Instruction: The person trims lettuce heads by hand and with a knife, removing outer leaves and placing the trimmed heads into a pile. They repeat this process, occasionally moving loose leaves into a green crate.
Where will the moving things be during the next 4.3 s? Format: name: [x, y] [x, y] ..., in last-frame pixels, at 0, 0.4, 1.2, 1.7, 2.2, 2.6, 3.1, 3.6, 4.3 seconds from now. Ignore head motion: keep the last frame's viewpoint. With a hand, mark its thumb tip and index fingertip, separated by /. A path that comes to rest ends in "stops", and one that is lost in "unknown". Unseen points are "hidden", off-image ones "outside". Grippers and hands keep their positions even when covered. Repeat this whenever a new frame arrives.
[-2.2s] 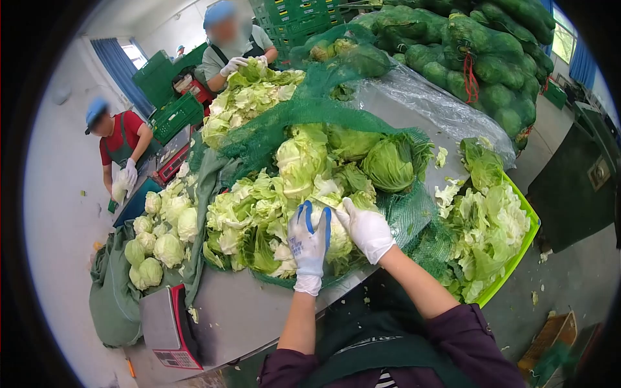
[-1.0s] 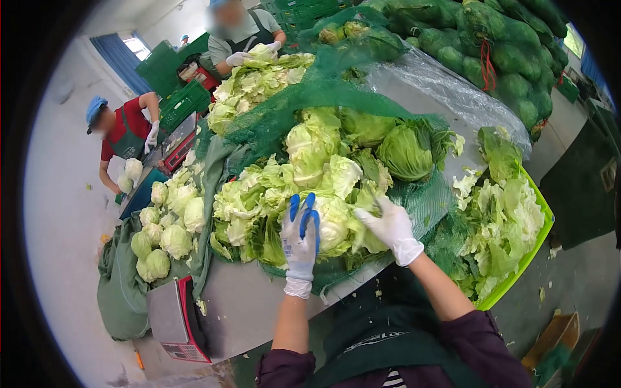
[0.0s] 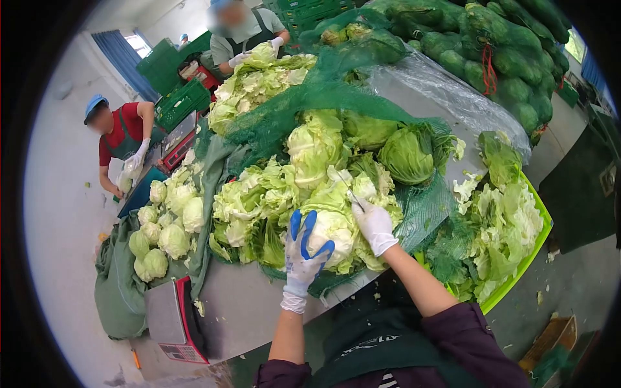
pale green lettuce head: [328, 236] [328, 242] [335, 253] [321, 243] [328, 249] [308, 259] [309, 264] [292, 250] [325, 220]
curved knife: [351, 193] [342, 198] [322, 209] [343, 214] [362, 218] [354, 214] [316, 224] [325, 212] [338, 193]
left hand: [332, 247]/[313, 217] [334, 257]/[310, 224] [351, 274]/[333, 248] [324, 252]/[299, 228] [348, 251]/[334, 213] [319, 275]/[294, 244] [333, 281]/[305, 248] [259, 257]/[268, 239] [329, 232]/[301, 207]
right hand: [348, 209]/[348, 197] [336, 212]/[347, 185] [325, 226]/[339, 208] [345, 202]/[364, 186] [347, 242]/[350, 218] [352, 233]/[359, 219] [309, 237]/[323, 228] [311, 260]/[319, 221] [349, 198]/[349, 194]

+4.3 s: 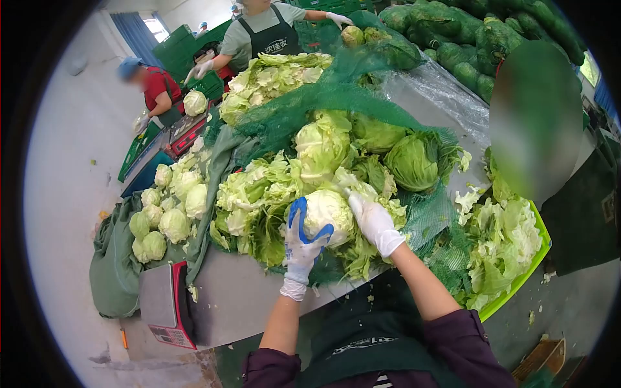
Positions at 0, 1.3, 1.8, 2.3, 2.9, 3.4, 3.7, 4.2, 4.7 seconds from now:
pale green lettuce head: [326, 217] [320, 212] [279, 225] [262, 221] [277, 220] [278, 233] [278, 227] [277, 230] [165, 215]
curved knife: [342, 193] [365, 190] [347, 190] [283, 215] [368, 151] [361, 154] [282, 237] [296, 260] [365, 202]
left hand: [329, 230]/[304, 203] [328, 223]/[311, 187] [259, 227]/[251, 207] [228, 242]/[233, 218] [241, 237]/[260, 213] [261, 259]/[251, 231] [241, 254]/[255, 224] [237, 270]/[253, 231] [147, 234]/[153, 211]
right hand: [351, 198]/[352, 195] [348, 212]/[356, 202] [341, 206]/[349, 192] [279, 241]/[294, 213] [348, 178]/[354, 174] [355, 176]/[365, 167] [288, 256]/[304, 228] [298, 266]/[303, 259] [359, 219]/[367, 219]

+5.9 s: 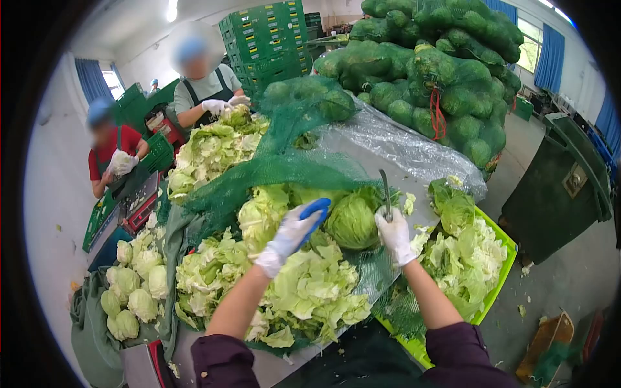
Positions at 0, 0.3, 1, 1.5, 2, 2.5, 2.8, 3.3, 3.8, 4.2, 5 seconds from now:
lettuce head with dark outer leaves: [353, 222] [363, 220] [349, 269] [288, 285] [273, 298] [279, 289] [282, 288] [279, 301] [315, 263] [313, 279] [286, 287]
curved knife: [386, 194] [389, 229] [400, 268] [306, 268] [308, 300] [305, 291] [303, 285] [300, 278] [359, 241] [328, 235] [311, 256]
left hand: [319, 213]/[323, 202] [358, 211]/[351, 193] [338, 303]/[312, 248] [287, 287]/[269, 265] [257, 311]/[241, 290] [271, 285]/[254, 272] [270, 283]/[255, 271] [258, 308]/[249, 294] [268, 276]/[267, 267] [303, 259]/[295, 236] [227, 287]/[214, 268]
right hand: [373, 217]/[380, 213] [375, 234]/[378, 233] [376, 292]/[391, 259] [301, 298]/[309, 263] [313, 312]/[316, 288] [316, 298]/[317, 295] [316, 291]/[317, 288] [318, 292]/[315, 273] [358, 250]/[360, 251] [344, 252]/[346, 244] [301, 284]/[314, 277]

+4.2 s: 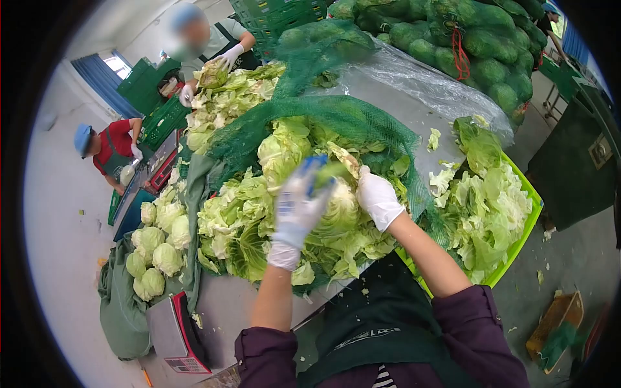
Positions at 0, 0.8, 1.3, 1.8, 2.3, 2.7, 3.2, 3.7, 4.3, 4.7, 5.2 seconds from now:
lettuce head with dark outer leaves: [332, 207] [306, 219] [316, 217] [320, 214] [333, 217] [310, 227] [313, 227] [324, 232] [305, 240] [314, 210] [320, 207]
curved knife: [349, 165] [331, 185] [322, 219] [371, 158] [371, 167] [370, 174] [370, 181] [358, 184] [343, 189] [338, 190] hidden
left hand: [321, 185]/[313, 162] [246, 224]/[233, 206] [309, 211]/[293, 194] [312, 216]/[298, 191] [329, 219]/[308, 197] [296, 236]/[279, 214] [302, 218]/[295, 199] [322, 225]/[304, 205] [284, 234]/[278, 218] [305, 229]/[283, 211] [329, 206]/[305, 183]
right hand: [366, 182]/[368, 175] [320, 214]/[335, 208] [332, 234]/[352, 211] [370, 168]/[378, 165] [357, 165]/[363, 174] [331, 202]/[353, 174] [354, 203]/[358, 199] [348, 196]/[359, 201] [342, 209]/[357, 192] [334, 203]/[346, 188] [344, 187]/[353, 184]

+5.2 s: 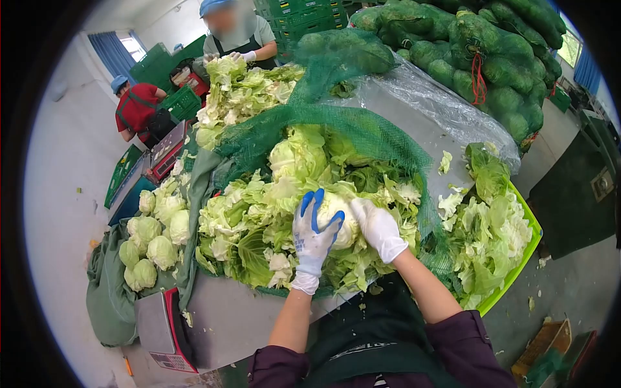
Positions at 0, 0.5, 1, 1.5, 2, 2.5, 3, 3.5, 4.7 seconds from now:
lettuce head with dark outer leaves: [332, 221] [324, 232] [336, 227] [331, 238] [324, 232] [315, 240] [319, 238] [312, 245] [306, 271]
curved knife: hidden hidden hidden hidden [331, 220] [328, 223] [324, 226] [320, 229] hidden
left hand: [341, 221]/[320, 194] [323, 243]/[297, 214] [337, 234]/[312, 208] [331, 262]/[317, 218] [328, 238]/[305, 213] [313, 251]/[294, 226] [320, 246]/[298, 223] [315, 255]/[293, 232] [311, 280]/[280, 254]
right hand: [357, 203]/[365, 200] [348, 210]/[352, 182] [339, 187]/[350, 188] [342, 191]/[348, 194] [338, 234]/[355, 218] [346, 208]/[359, 191] [332, 209]/[343, 201] [332, 238]/[341, 217] [319, 246]/[337, 223]

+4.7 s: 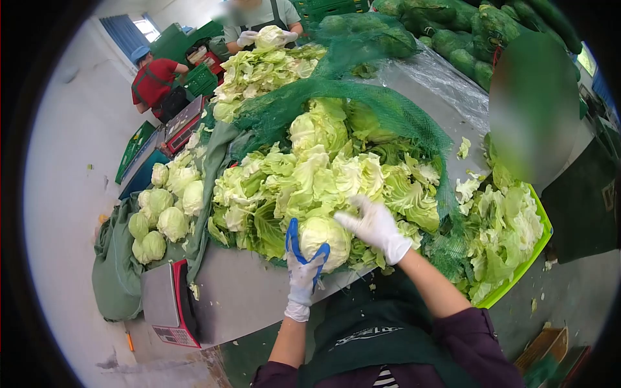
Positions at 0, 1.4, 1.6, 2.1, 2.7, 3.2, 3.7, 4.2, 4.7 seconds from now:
lettuce head with dark outer leaves: [323, 242] [345, 196] [350, 192] [355, 201] [335, 232] [331, 233] [336, 233] [336, 239] [283, 223]
curved knife: hidden hidden [364, 195] [379, 179] hidden hidden [341, 191] [338, 186] [335, 181]
left hand: [327, 251]/[298, 224] [351, 208]/[336, 172] [354, 194]/[335, 164] [355, 206]/[336, 180] [345, 246]/[320, 210] [342, 249]/[309, 207] [345, 247]/[308, 212] [345, 256]/[311, 218] [261, 236]/[269, 210]
right hand: [338, 217]/[357, 196] [377, 203]/[386, 177] [374, 217]/[380, 201] [385, 197]/[387, 194] [344, 222]/[357, 201] [355, 230]/[363, 200] [340, 209]/[353, 192] [341, 195]/[357, 192] [346, 190]/[357, 172]

